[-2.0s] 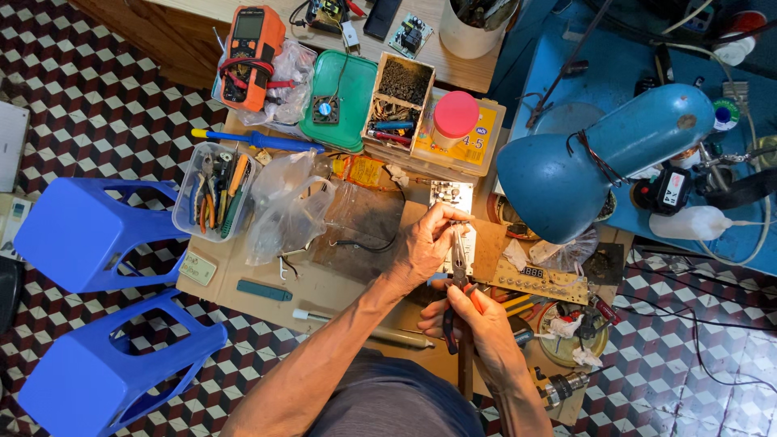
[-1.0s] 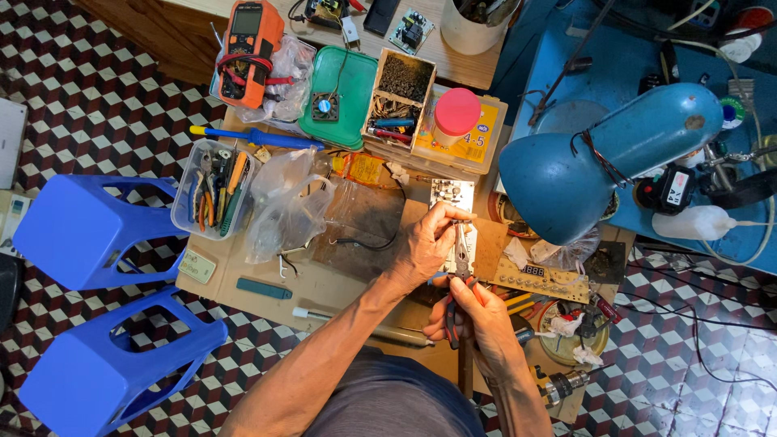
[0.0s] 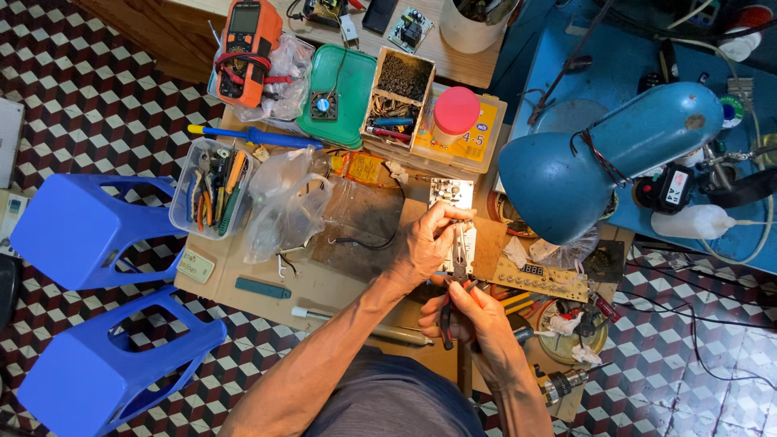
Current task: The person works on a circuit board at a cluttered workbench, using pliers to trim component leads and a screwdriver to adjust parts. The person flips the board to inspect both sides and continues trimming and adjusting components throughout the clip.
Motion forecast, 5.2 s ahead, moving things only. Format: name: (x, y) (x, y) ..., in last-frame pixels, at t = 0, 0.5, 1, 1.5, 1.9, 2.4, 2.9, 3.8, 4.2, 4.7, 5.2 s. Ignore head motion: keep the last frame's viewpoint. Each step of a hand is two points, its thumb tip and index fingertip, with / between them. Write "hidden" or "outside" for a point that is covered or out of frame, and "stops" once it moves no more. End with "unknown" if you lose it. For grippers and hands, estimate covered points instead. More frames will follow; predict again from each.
red and black needle-nose pliers: (459, 283) (462, 284) (479, 292) (472, 289) (472, 287) (473, 284) (475, 279) (473, 284) stops
left hand: (458, 225)/(467, 216) (458, 230)/(463, 217) (458, 233)/(460, 217) (458, 242)/(470, 228) (459, 241)/(470, 231) (461, 236)/(473, 227) (465, 236)/(475, 224) (460, 241)/(473, 229) stops
right hand: (460, 286)/(439, 285) (456, 285)/(440, 293) (479, 294)/(460, 292) (472, 289)/(453, 289) (470, 286)/(451, 290) (473, 283)/(451, 285) (473, 278)/(454, 283) (472, 282)/(452, 283) (470, 282)/(453, 289) (472, 285)/(454, 284) (472, 288)/(452, 285)

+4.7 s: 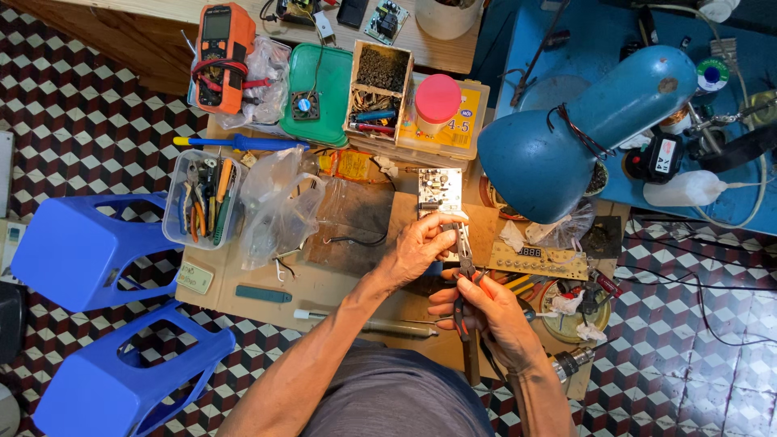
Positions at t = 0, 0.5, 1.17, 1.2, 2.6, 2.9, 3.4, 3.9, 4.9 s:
red and black needle-nose pliers: (467, 278) (469, 279) (471, 277) (471, 277) (459, 290) (444, 300) stops
small black electronic component: hidden hidden hidden hidden (390, 234) (414, 239) (440, 249) (451, 242) (456, 239)
left hand: (454, 235)/(465, 221) (454, 236)/(466, 223) (455, 235)/(465, 221) (454, 235)/(464, 221) (393, 248)/(396, 218) (409, 240)/(413, 229) (427, 252)/(433, 247) (442, 239)/(448, 232) (448, 248)/(450, 229)
right hand: (468, 278)/(451, 278) (468, 281)/(449, 279) (468, 274)/(449, 282) (467, 274)/(448, 281) (475, 283)/(477, 275) (459, 260)/(446, 257) (457, 261)/(451, 254) (471, 251)/(463, 246) (466, 251)/(467, 242)

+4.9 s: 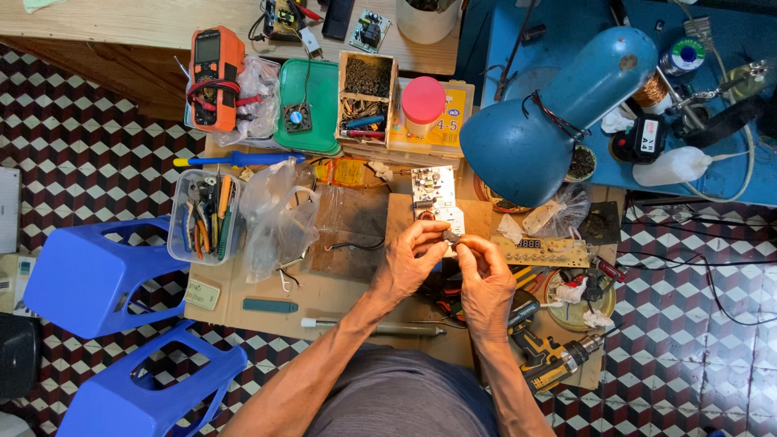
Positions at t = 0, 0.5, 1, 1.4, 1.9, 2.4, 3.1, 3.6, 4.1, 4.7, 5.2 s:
small black electronic component: (450, 237) (453, 235) (445, 245) (438, 229) (430, 221) (431, 222) (436, 233) stops
left hand: (443, 246)/(444, 227) (440, 242)/(445, 225) (441, 263)/(441, 228) (439, 240)/(437, 215) (434, 233)/(429, 211) (436, 235)/(433, 210) (443, 243)/(443, 221) stops
right hand: (462, 247)/(462, 239) (459, 251)/(463, 242) (461, 255)/(455, 252) (475, 254)/(470, 251) (456, 252)/(453, 254) (461, 253)/(459, 254) (458, 251)/(453, 240) stops

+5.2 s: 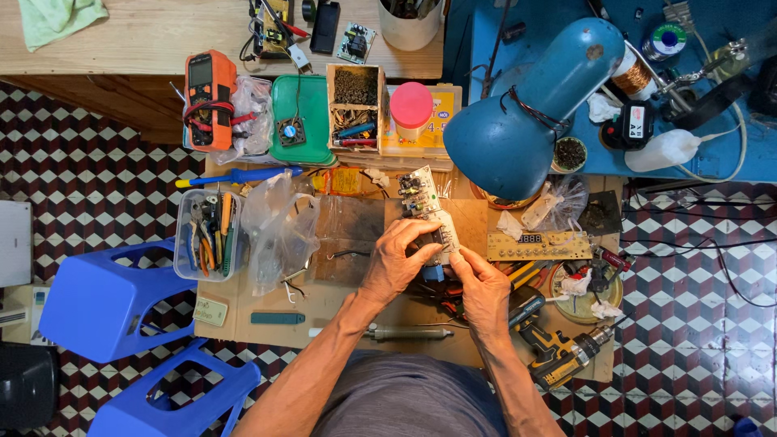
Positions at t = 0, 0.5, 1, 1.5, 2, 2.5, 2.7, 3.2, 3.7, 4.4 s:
left hand: (439, 248)/(437, 225) (437, 248)/(435, 226) (437, 250)/(436, 228) (437, 251)/(435, 230) (437, 250)/(435, 229) (439, 248)/(438, 228) (440, 247)/(439, 226) (440, 250)/(439, 239) stops

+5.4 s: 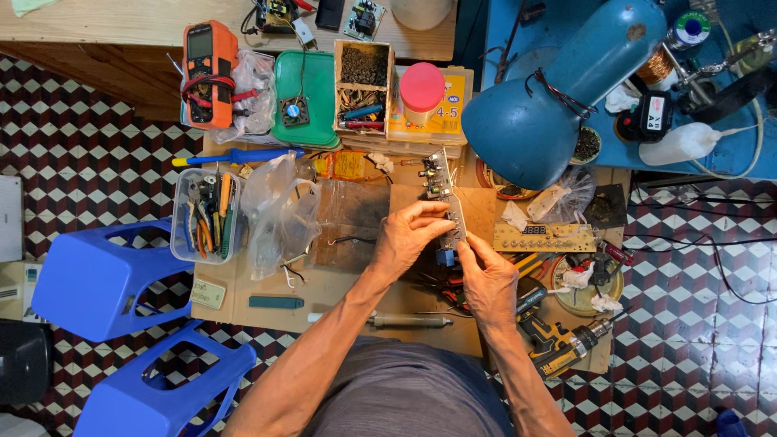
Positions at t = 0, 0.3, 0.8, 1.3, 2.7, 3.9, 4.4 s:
left hand: (447, 225)/(448, 210) (450, 224)/(447, 212) (450, 226)/(448, 213) (452, 228)/(451, 213) (453, 226)/(447, 212) (453, 226)/(448, 213) (433, 218)/(430, 205)

